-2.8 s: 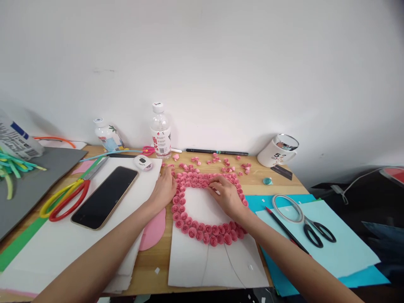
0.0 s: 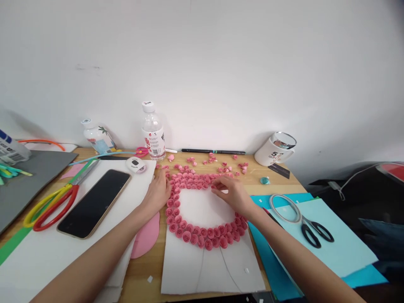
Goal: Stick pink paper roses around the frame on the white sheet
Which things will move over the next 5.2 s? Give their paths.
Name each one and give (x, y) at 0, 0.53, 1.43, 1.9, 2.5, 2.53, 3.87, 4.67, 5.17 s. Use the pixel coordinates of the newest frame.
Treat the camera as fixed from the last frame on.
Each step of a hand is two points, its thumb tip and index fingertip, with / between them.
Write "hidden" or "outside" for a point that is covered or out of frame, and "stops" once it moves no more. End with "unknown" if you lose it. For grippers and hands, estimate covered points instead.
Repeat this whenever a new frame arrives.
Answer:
pink paper rose: (244, 170) (244, 170) (246, 167) (229, 167) (218, 188) (218, 187) (214, 188) hidden hidden
pink paper rose: hidden hidden hidden hidden hidden hidden (224, 168) (219, 189) (219, 189)
right hand: (214, 189)/(213, 189) (213, 187)/(210, 190) (248, 163)/(243, 162) (231, 171)/(229, 170) (217, 188)/(216, 190) (216, 187)/(216, 191) (222, 172)/(219, 171) (219, 190)/(218, 191) (220, 191)/(217, 192)

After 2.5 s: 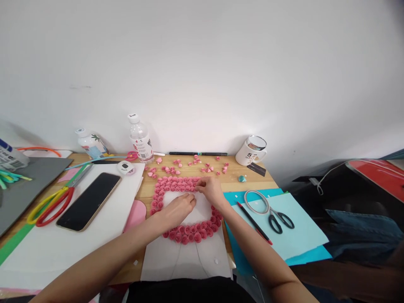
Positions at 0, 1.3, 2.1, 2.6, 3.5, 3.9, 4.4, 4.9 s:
pink paper rose: hidden (204, 170) (199, 188) (199, 188) (198, 186) (198, 186) hidden hidden
pink paper rose: hidden hidden (210, 167) (210, 167) (210, 167) (207, 164) (204, 185) (204, 186)
right hand: (197, 187)/(196, 190) (202, 173)/(200, 173) (199, 189)/(198, 190) (200, 190)/(198, 191) (213, 167)/(209, 168) (206, 164)/(203, 165) (206, 187)/(204, 188) (205, 188)/(204, 187)

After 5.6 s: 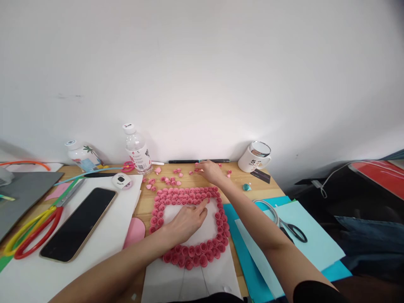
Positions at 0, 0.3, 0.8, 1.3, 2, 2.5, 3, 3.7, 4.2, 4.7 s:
pink paper rose: (199, 170) (196, 170) (216, 197) (213, 198) (212, 200) (212, 199) (215, 199) (214, 199) hidden hidden
left hand: (190, 220)/(202, 213) (190, 219)/(202, 213) (191, 218)/(201, 215) (192, 218)/(203, 212) (191, 217)/(203, 213) (195, 218)/(203, 214) (192, 218)/(201, 216) stops
right hand: (200, 172)/(198, 172) (196, 171)/(195, 172) (217, 202)/(217, 200) (214, 202)/(214, 202) (213, 201)/(213, 203) (215, 201)/(214, 206) (217, 199)/(214, 201) (214, 201)/(215, 204) (209, 202)/(209, 204) (212, 200)/(211, 204)

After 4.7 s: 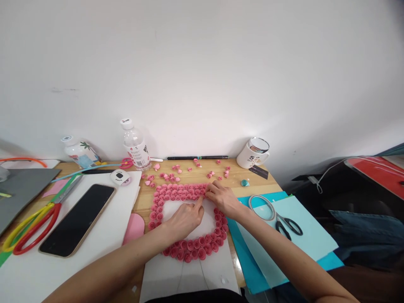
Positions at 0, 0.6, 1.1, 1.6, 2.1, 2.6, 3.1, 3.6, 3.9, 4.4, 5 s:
left hand: (189, 216)/(197, 213) (185, 216)/(195, 212) (187, 215)/(196, 213) (188, 216)/(195, 217) (188, 217)/(196, 215) (187, 218)/(195, 216) (187, 218)/(193, 216) (188, 216)/(195, 221) (188, 217)/(194, 221) (189, 227)/(197, 229) (154, 175)/(157, 176)
right hand: (210, 196)/(209, 200) (214, 194)/(212, 197) (215, 199)/(212, 201) (213, 196)/(213, 200) (203, 199)/(203, 202) (204, 198)/(204, 200) (199, 199)/(198, 200) (231, 192)/(226, 192) (230, 202)/(223, 202) (233, 203)/(228, 202) (225, 179)/(219, 179)

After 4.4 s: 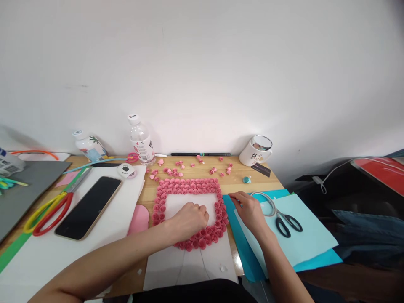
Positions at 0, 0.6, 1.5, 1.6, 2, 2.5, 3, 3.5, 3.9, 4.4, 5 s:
pink paper rose: (222, 176) (222, 175) (205, 174) (201, 177) (169, 197) stops
left hand: (190, 218)/(198, 221) (157, 169)/(160, 170) (158, 174)/(162, 171) (158, 174)/(162, 172) (158, 175)/(161, 177) (157, 177)/(160, 181) (157, 177)/(159, 182) (157, 177)/(159, 181) (157, 177)/(159, 181) (157, 177)/(159, 181) (161, 177)/(164, 177)
right hand: (234, 198)/(228, 197) (226, 175)/(221, 175) (205, 176)/(206, 175) (201, 181)/(200, 180) (172, 199)/(169, 203) (169, 198)/(168, 202) (172, 199)/(170, 203) (173, 199)/(170, 201) (175, 198)/(171, 202) (226, 172)/(221, 170) (224, 174)/(218, 173)

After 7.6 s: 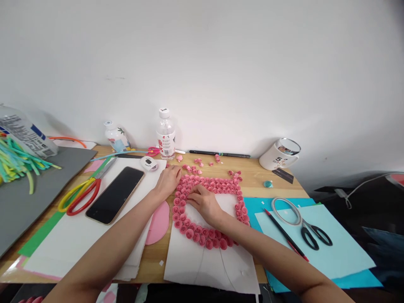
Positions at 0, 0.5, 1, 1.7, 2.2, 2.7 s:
pink paper rose: hidden (194, 171) (194, 170) (191, 173) (187, 202) (188, 203)
right hand: (188, 199)/(187, 202) (193, 202)/(188, 204) (194, 174)/(192, 174) (191, 178)/(191, 177) (190, 205)/(187, 209) (193, 208)/(188, 211)

